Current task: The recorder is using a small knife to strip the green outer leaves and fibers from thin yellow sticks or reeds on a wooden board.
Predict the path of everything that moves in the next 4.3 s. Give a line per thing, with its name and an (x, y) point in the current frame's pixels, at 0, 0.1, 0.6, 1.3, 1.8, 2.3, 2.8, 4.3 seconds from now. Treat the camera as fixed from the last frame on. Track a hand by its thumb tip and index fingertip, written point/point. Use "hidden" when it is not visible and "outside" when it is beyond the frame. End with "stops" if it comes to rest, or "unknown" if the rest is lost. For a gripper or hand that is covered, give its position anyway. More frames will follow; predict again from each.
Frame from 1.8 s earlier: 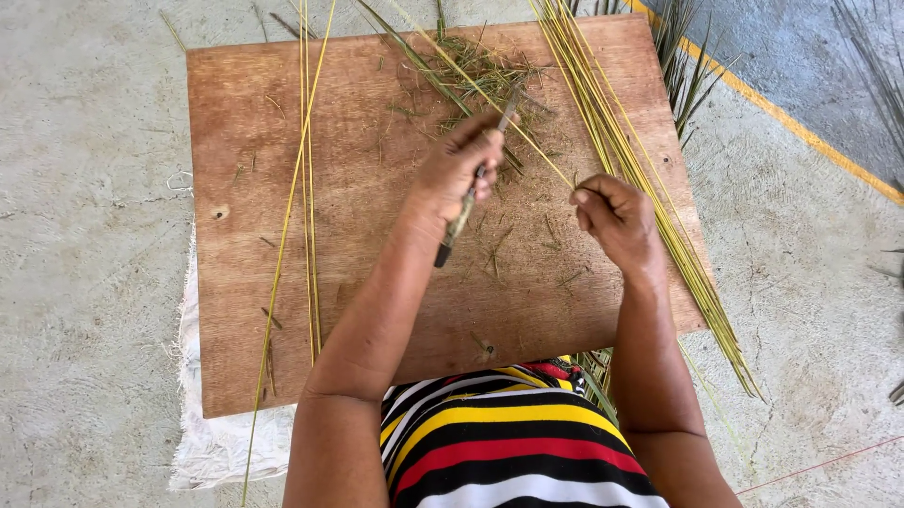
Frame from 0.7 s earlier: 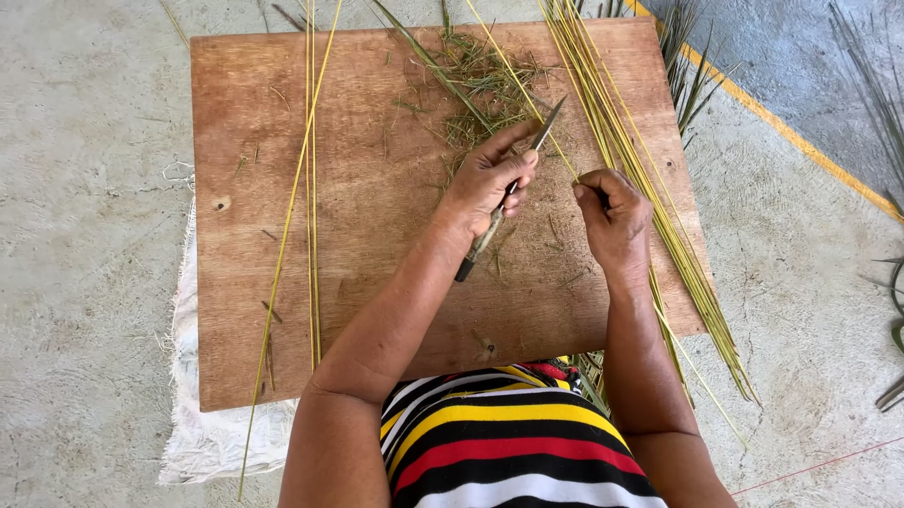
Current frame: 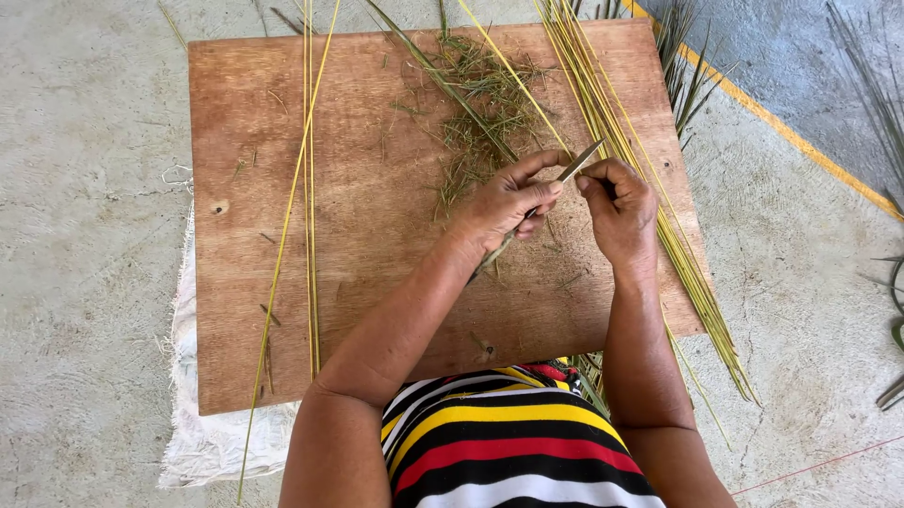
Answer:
small knife: (534, 209) (520, 200) (494, 191) (522, 202) (528, 201) (527, 197) (506, 179) (485, 181)
thin yellow reed: (564, 147) (562, 149) (560, 151) (556, 140) (550, 127) (547, 124) (535, 124) (520, 121)
left hand: (558, 188)/(571, 157) (546, 178)/(558, 148) (525, 154)/(534, 121) (546, 173)/(555, 149) (549, 177)/(560, 149) (549, 176)/(559, 145) (524, 159)/(530, 123) (506, 152)/(515, 122)
right hand: (583, 177)/(584, 184) (583, 182)/(583, 188) (587, 187)/(582, 194) (578, 175)/(572, 183) (572, 157)/(568, 164) (575, 156)/(572, 165) (571, 171)/(571, 178) (579, 184)/(571, 201)

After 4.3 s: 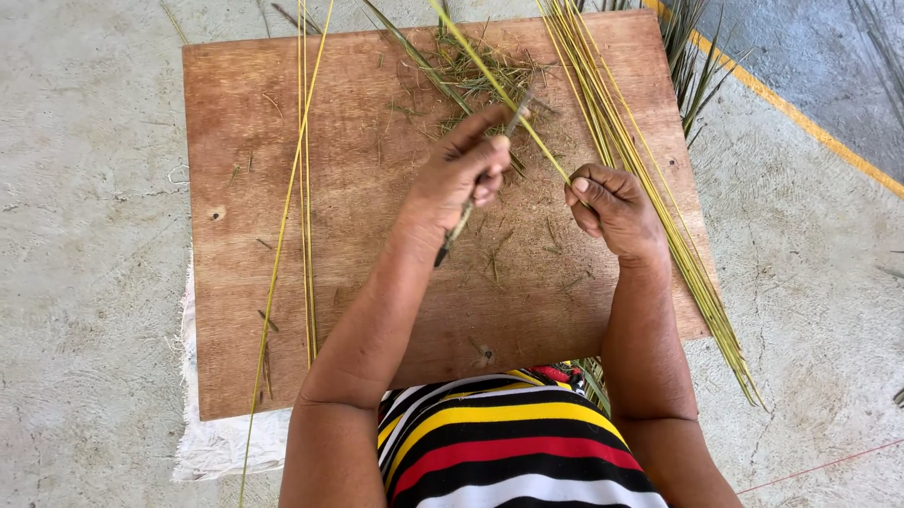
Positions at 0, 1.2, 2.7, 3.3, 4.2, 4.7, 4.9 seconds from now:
small knife: (483, 178) (539, 212) (534, 213) (536, 211) (556, 247) (549, 238) (545, 230)
thin yellow reed: (518, 116) (531, 112) (518, 116) (553, 111) (615, 93) (601, 95) (602, 94)
left hand: (504, 149)/(514, 117) (556, 192)/(572, 169) (546, 204)/(561, 185) (554, 198)/(570, 180) (581, 252)/(604, 226) (579, 238)/(603, 222) (570, 213)/(595, 194)
right hand: (580, 180)/(571, 197) (593, 177)/(586, 197) (591, 182)/(586, 203) (600, 159)/(568, 172) (626, 98)/(608, 104) (609, 112)/(594, 117) (613, 114)/(599, 120)

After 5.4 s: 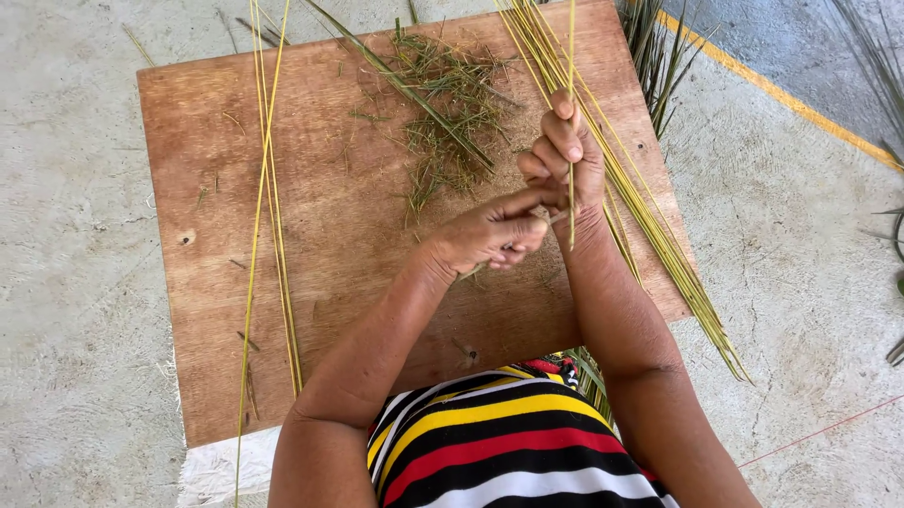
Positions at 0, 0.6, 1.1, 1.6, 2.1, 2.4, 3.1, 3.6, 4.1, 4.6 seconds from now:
small knife: (516, 237) (432, 72) (343, 82) (238, 290) (461, 168) (514, 190) (522, 191) (513, 203) (512, 205) (501, 195)
thin yellow reed: (571, 92) (446, 137) (333, 166) (263, 235) (263, 199) stops
thin yellow reed: hidden hidden hidden (643, 159) (641, 139) (555, 145) (556, 155) (553, 154) (557, 160) (557, 162)
left hand: (544, 218)/(567, 203) (457, 72)/(442, 78) (344, 73)/(338, 37) (264, 258)/(246, 228) (483, 139)/(489, 136) (534, 173)/(533, 135) (537, 181)/(543, 145) (531, 178)/(536, 140) (531, 177)/(539, 142) (519, 165)/(525, 129)
right hand: (576, 109)/(569, 113) (457, 185)/(454, 197) (496, 161)/(492, 160) (637, 156)/(647, 147) (649, 135)/(648, 133) (570, 154)/(560, 160) (558, 157)/(554, 168) (566, 158)/(562, 166) (566, 163)/(566, 174) (567, 163)/(568, 175)

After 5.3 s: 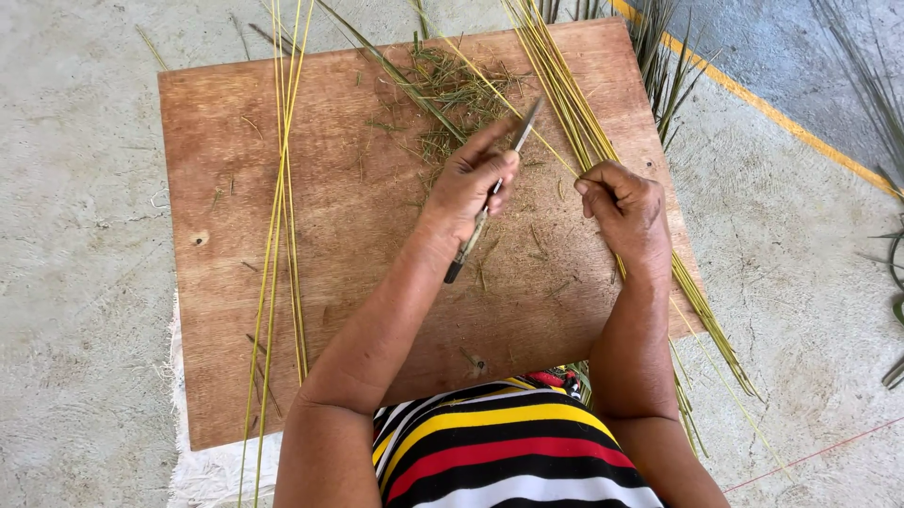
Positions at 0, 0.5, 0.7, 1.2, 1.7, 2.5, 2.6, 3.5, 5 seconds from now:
small knife: (494, 189) (493, 188) (510, 202) (511, 201) (486, 180) (458, 162) (470, 171) (470, 173) (531, 227)
left hand: (514, 161)/(518, 125) (512, 162)/(514, 126) (531, 176)/(532, 139) (533, 175)/(534, 134) (506, 153)/(506, 113) (477, 134)/(474, 95) (485, 140)/(480, 100) (485, 143)/(485, 108) (555, 201)/(562, 166)
right hand: (583, 180)/(581, 190) (580, 179)/(578, 184) (577, 176)/(574, 181) (578, 179)/(577, 182) (582, 180)/(581, 182) (603, 180)/(599, 181) (601, 179)/(598, 179) (597, 181)/(596, 182) (577, 175)/(571, 188)

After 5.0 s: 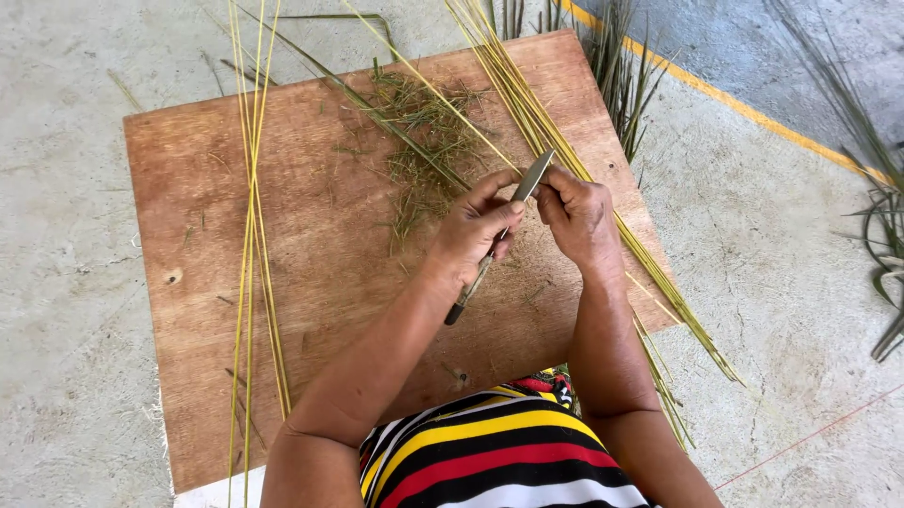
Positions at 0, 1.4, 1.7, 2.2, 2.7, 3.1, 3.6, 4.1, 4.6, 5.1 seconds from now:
small knife: (500, 237) (491, 224) (471, 203) (480, 211) (486, 214) (489, 202) (490, 186) (494, 194) (508, 198) (504, 194)
thin yellow reed: (525, 178) (537, 172) (533, 172) (536, 173) (523, 164) (519, 139) (516, 130) (517, 133) (529, 136) (527, 135)
left hand: (519, 210)/(524, 176) (509, 193)/(509, 160) (483, 173)/(479, 142) (493, 182)/(493, 150) (503, 186)/(500, 151) (502, 174)/(499, 136) (506, 156)/(499, 118) (510, 166)/(507, 133) (527, 168)/(523, 135) (522, 166)/(520, 129)
right hand: (540, 183)/(536, 196) (548, 177)/(546, 186) (547, 178)/(544, 187) (547, 177)/(545, 186) (533, 171)/(533, 176) (531, 135)/(527, 148) (530, 131)/(526, 137) (531, 137)/(529, 143) (537, 135)/(536, 137) (540, 134)/(536, 140)

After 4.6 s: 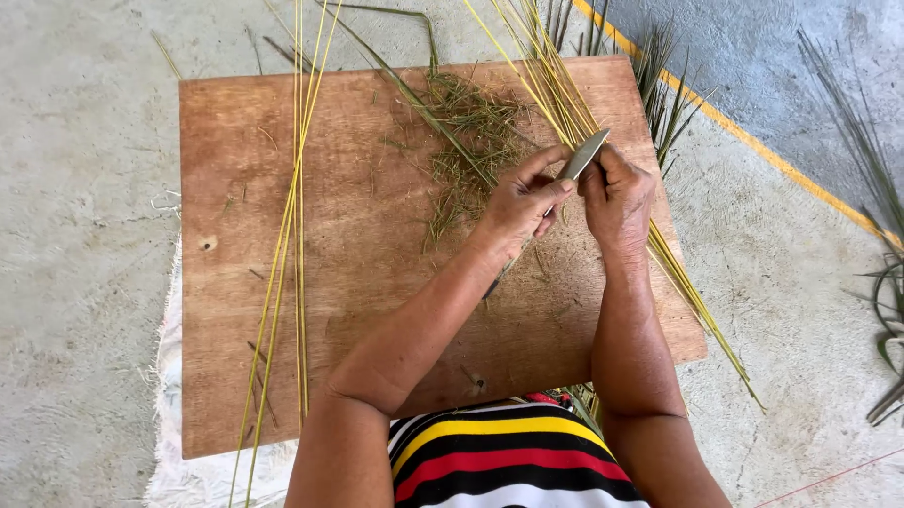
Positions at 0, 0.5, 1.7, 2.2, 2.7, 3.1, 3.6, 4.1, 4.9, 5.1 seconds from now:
small knife: (547, 213) (544, 208) (528, 195) (499, 174) (523, 193) (548, 217) (544, 214) (503, 179) (538, 213) (525, 199)
left hand: (571, 186)/(571, 153) (567, 183)/(569, 147) (550, 168)/(550, 130) (516, 140)/(512, 107) (543, 162)/(543, 132) (574, 191)/(571, 154) (569, 187)/(569, 151) (518, 147)/(516, 111) (565, 185)/(566, 146) (550, 174)/(547, 136)

